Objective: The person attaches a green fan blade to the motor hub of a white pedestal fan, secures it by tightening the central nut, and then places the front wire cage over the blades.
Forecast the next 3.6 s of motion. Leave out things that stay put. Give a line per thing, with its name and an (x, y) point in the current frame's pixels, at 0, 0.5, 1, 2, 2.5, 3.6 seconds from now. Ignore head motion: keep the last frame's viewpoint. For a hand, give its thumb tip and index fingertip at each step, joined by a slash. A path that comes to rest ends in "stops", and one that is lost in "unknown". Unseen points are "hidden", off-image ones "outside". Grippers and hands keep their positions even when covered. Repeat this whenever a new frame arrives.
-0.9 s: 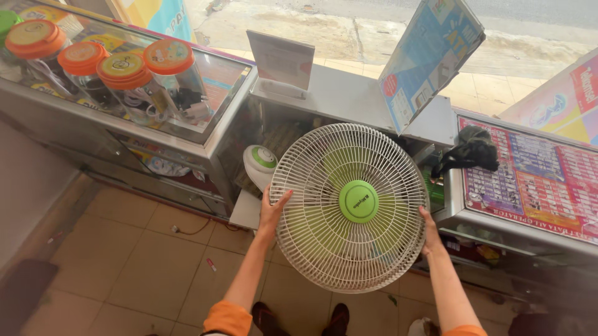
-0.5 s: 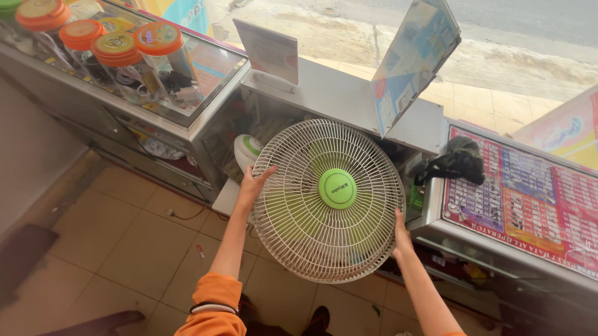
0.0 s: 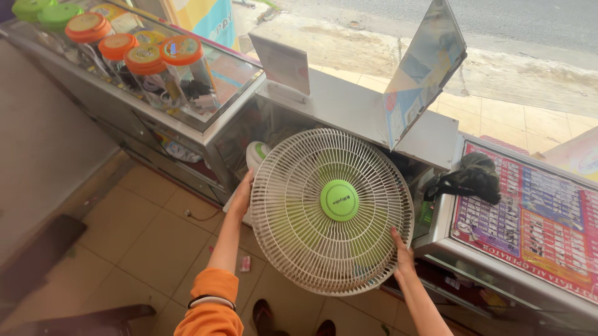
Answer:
white wire fan cage with green center cap: (337, 203) (341, 210) (335, 210) (329, 222) (329, 208) (327, 191)
left hand: (252, 168)/(266, 174) (293, 191)/(297, 191) (290, 195)/(295, 195) (291, 201)/(296, 201) (280, 207)/(284, 201) (276, 225)/(259, 224)
right hand: (393, 230)/(391, 232) (395, 229)/(391, 233) (389, 219)/(386, 232) (385, 206)/(387, 221) (391, 208)/(394, 220) (388, 188)/(406, 199)

